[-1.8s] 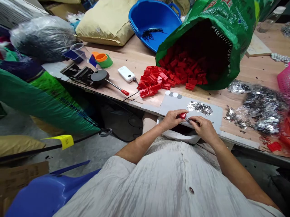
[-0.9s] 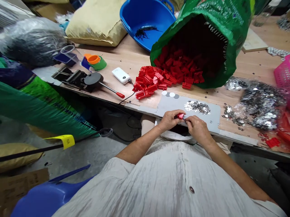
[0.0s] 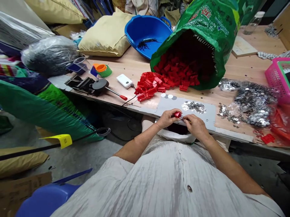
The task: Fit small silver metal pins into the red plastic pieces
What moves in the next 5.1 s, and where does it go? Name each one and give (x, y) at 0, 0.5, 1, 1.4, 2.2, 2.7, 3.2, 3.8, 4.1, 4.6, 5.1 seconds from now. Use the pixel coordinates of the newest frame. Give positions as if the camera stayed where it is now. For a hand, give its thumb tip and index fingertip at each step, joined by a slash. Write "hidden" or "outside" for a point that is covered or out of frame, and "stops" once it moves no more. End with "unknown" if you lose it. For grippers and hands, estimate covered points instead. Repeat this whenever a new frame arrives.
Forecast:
red plastic piece: (178, 115) (178, 114) (177, 114) (177, 114) (177, 115) (179, 120) (179, 125) (174, 129) hidden hidden hidden
left hand: (181, 120)/(182, 114) (180, 120)/(182, 114) (180, 120)/(182, 114) (180, 119)/(182, 114) (181, 121)/(181, 114) (178, 114)/(178, 117) (179, 120)/(176, 124) (176, 132)/(177, 129) (179, 131)/(181, 128) (180, 92)/(183, 84) (181, 97)/(183, 96)
right hand: (186, 120)/(183, 119) (185, 121)/(182, 119) (185, 121)/(182, 119) (184, 120)/(181, 120) (189, 121)/(186, 119) (185, 124)/(181, 116) (190, 121)/(184, 119) (224, 117)/(222, 114) (220, 115)/(219, 115) (223, 115)/(224, 112) (221, 116)/(221, 115)

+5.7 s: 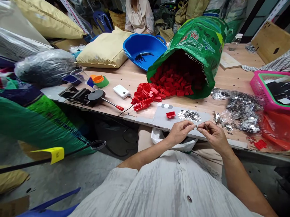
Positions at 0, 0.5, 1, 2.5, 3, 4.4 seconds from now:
red plastic piece: (170, 115) (170, 115) (170, 115) (170, 115) (172, 114) (178, 131)
small yellow-handled screwdriver: (205, 127) (204, 132) (204, 130) (199, 128) (199, 129) (190, 130)
small silver metal pin: (196, 127) (195, 131) (193, 128) (189, 127) (188, 127) (184, 128)
left hand: (195, 125)/(196, 129) (197, 127)/(193, 132) (194, 125)/(190, 131) (181, 122)/(181, 121) (174, 118)/(172, 112) (179, 126)/(182, 125)
right hand: (198, 129)/(198, 128) (198, 134)/(197, 133) (197, 132)/(196, 129) (191, 129)/(191, 128) (191, 130)/(190, 129) (185, 130)/(182, 130)

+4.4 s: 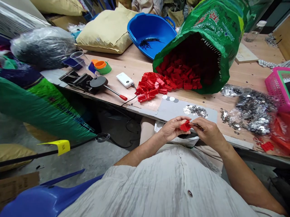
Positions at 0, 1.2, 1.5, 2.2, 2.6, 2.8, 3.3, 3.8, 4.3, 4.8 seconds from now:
red plastic piece: (185, 126) (188, 124) (188, 125) (187, 129) (177, 119) (175, 119) (174, 118) (176, 118) (178, 117) (178, 119)
small yellow-handled screwdriver: (198, 126) (202, 125) (202, 126) (198, 127) hidden hidden hidden (196, 110) (193, 120) (191, 118)
left hand: (187, 121)/(189, 120) (187, 119)/(191, 119) (192, 130)/(193, 123) (188, 133)/(187, 126) (178, 121)/(177, 113) (176, 120)/(172, 115) (176, 120)/(174, 113) (176, 117)/(176, 111) (178, 117)/(179, 110) (182, 122)/(181, 114)
right hand: (193, 126)/(188, 126) (193, 124)/(197, 125) (193, 125)/(196, 123) (191, 130)/(188, 126) (187, 111)/(184, 111) (186, 110)/(184, 111) (186, 110)/(186, 111) (190, 112)/(190, 112) (184, 121)/(184, 122) (189, 122)/(185, 116)

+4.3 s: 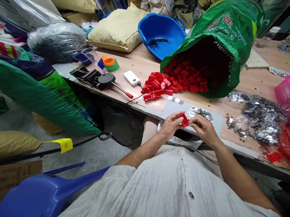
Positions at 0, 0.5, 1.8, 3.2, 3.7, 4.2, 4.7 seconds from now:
red plastic piece: (184, 119) (184, 121) (182, 121) (184, 126) (184, 129) (177, 134) hidden
small yellow-handled screwdriver: (198, 124) (196, 121) (188, 125) hidden hidden hidden hidden
left hand: (184, 119)/(185, 112) (187, 125)/(187, 116) (186, 125)/(188, 120) (188, 129)/(182, 121) (184, 129)/(187, 124) (183, 136)/(181, 133) (180, 133)/(178, 131)
right hand: (190, 123)/(189, 125) (194, 125)/(191, 118) (188, 126)/(185, 126) (197, 128)/(190, 124) (200, 129)/(194, 125) (228, 129)/(227, 126) (228, 127)/(230, 128)

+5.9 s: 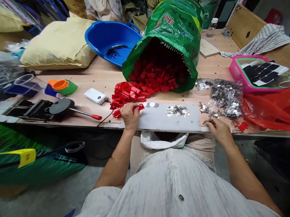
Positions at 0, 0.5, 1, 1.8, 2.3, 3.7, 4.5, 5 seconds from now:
red plastic piece: (139, 108) (162, 121) (169, 126) (169, 133) (171, 136) (174, 136) (175, 134) (175, 137)
small yellow-handled screwdriver: hidden hidden (193, 122) hidden hidden (185, 126) (187, 128) (187, 132)
small silver metal pin: hidden (205, 119) (183, 121) (174, 129) hidden hidden hidden hidden
left hand: (139, 108)/(139, 107) (165, 122)/(165, 117) (173, 131)/(171, 122) (168, 129)/(169, 130) (171, 130)/(170, 132) (174, 130)/(175, 130) (178, 138)/(179, 130) (178, 141)/(179, 134)
right hand: (207, 123)/(206, 122) (207, 122)/(207, 120) (186, 123)/(186, 122) (178, 130)/(174, 130) (179, 132)/(174, 133) (178, 131)/(180, 130) (178, 130)/(183, 130) (179, 135)/(182, 133)

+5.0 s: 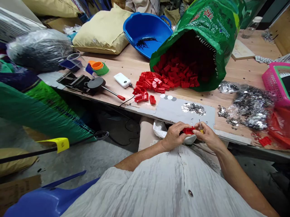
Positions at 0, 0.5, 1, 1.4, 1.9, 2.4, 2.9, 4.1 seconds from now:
red plastic piece: (188, 131) (185, 129) (169, 116) (169, 115) (174, 117) (175, 118) (176, 117) (177, 116)
small yellow-handled screwdriver: (201, 128) (195, 126) (190, 111) (187, 102) (185, 113) (189, 116) (188, 115) (182, 121)
left hand: (191, 134)/(193, 129) (186, 134)/(186, 127) (170, 119)/(169, 110) (172, 118)/(169, 110) (179, 120)/(176, 114) (180, 120)/(177, 114) (180, 121)/(180, 114) (177, 120)/(182, 115)
right hand: (193, 130)/(195, 129) (191, 130)/(190, 128) (184, 107)/(182, 107) (184, 105)/(183, 105) (178, 114)/(178, 114) (182, 115)/(180, 115) (186, 116)/(182, 113) (182, 121)/(180, 121)

